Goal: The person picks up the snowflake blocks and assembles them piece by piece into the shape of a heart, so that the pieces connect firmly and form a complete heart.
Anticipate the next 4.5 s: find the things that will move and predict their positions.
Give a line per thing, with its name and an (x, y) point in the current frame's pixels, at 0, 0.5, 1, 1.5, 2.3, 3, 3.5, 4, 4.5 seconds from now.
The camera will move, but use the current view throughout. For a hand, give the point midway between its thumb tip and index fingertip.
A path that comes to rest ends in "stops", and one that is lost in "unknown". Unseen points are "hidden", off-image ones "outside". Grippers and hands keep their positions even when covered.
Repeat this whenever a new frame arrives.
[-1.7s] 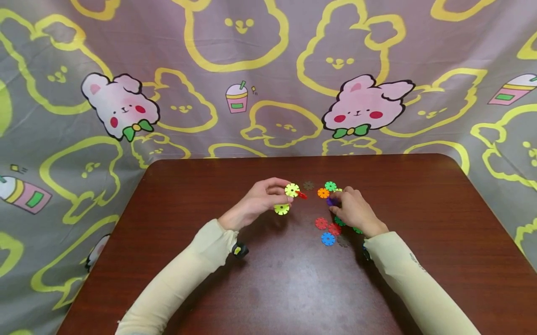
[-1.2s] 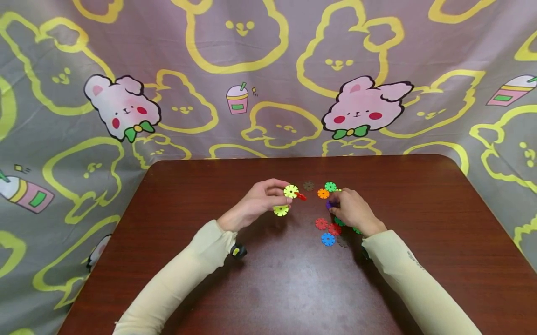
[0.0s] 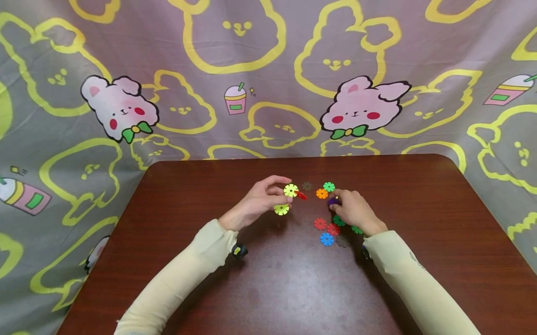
purple snowflake block: (333, 201) (320, 195) (314, 194) (311, 193) stops
right hand: (330, 204) (319, 195) (315, 192) (312, 193) (309, 193) (310, 193) (310, 192) (320, 187) (334, 209)

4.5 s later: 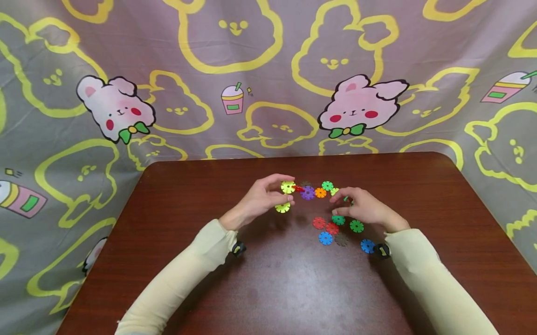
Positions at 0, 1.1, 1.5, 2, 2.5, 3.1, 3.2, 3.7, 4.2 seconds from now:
purple snowflake block: (308, 193) (308, 195) (308, 194) (307, 194) (303, 187) (303, 186) stops
dark green snowflake block: (338, 220) (338, 220) (339, 219) (335, 214) (319, 199) (312, 195) (312, 194) (312, 191) (310, 190)
right hand: (332, 209) (337, 221) (339, 221) (336, 214) (321, 201) (313, 197) (312, 196) (311, 194) (309, 192)

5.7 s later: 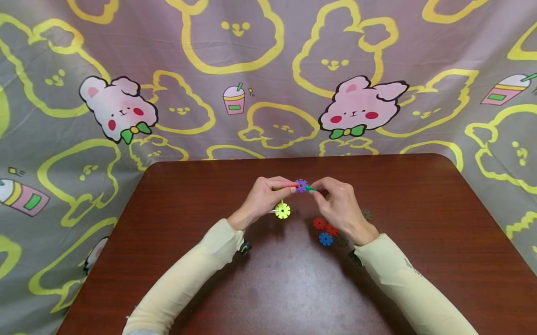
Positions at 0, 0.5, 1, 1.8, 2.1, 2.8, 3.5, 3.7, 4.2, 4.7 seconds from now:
mint green snowflake block: hidden hidden (350, 199) (350, 199) (350, 199) (348, 199) (349, 195) (344, 189) (330, 187) (320, 191)
right hand: (311, 192) (309, 192) (306, 195) (342, 179) (349, 192) (349, 199) (350, 194) (345, 188) (330, 185) (322, 188)

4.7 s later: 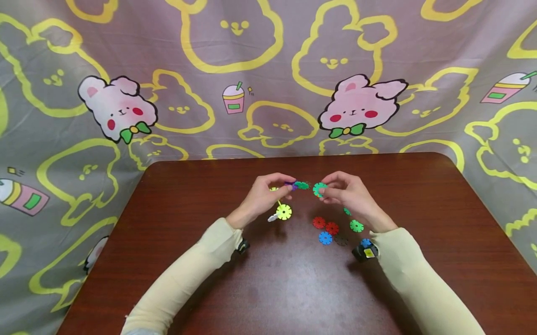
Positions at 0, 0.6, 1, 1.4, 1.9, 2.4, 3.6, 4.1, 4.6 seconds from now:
yellow, red and white snowflake block chain: (280, 205) (280, 204) (280, 204) (280, 204) (281, 204) (284, 206) (287, 214) (283, 215) (282, 215)
mint green snowflake block: (320, 190) (315, 190) (315, 190) (314, 189) (312, 190) (313, 192) (311, 193) stops
left hand: (294, 185) (295, 185) (295, 186) (295, 186) (296, 187) (297, 186) (301, 194) (297, 195) (296, 195)
right hand: (321, 187) (317, 187) (316, 188) (316, 187) (315, 187) (314, 187) (311, 188) (326, 182) (349, 198)

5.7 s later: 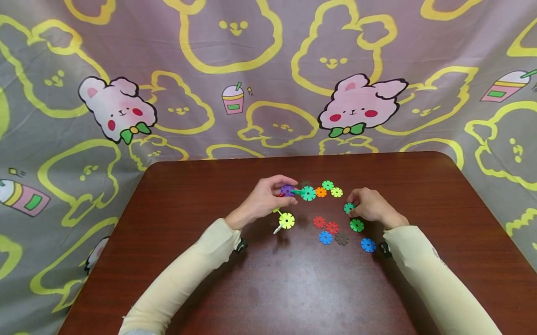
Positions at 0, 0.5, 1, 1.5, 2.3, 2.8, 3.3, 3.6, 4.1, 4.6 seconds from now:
purple snowflake block: (287, 191) (287, 191) (286, 190) (284, 189) (283, 188) (281, 187) (279, 187) (280, 188) (281, 189) (277, 186)
dark green snowflake block: (349, 208) (346, 199) (331, 188) (324, 191) (319, 191) (318, 190) (316, 191) (315, 191) (314, 191) (311, 183)
right hand: (349, 210) (344, 200) (329, 191) (322, 194) (318, 195) (317, 195) (315, 195) (315, 194) (313, 195) (330, 176)

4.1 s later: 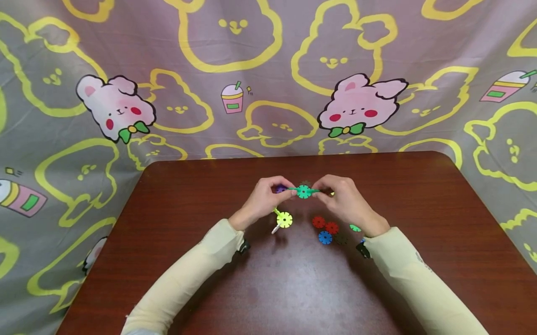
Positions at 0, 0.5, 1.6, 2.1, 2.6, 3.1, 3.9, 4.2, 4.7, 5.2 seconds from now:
lime yellow snowflake block: (332, 194) (332, 194) (336, 193) (338, 198) (338, 198) (332, 188) (326, 188) (324, 189) (320, 189) (319, 190)
right hand: (312, 195) (330, 176) (337, 194) (339, 199) (341, 198) (337, 188) (330, 186) (328, 187) (323, 189) (320, 189)

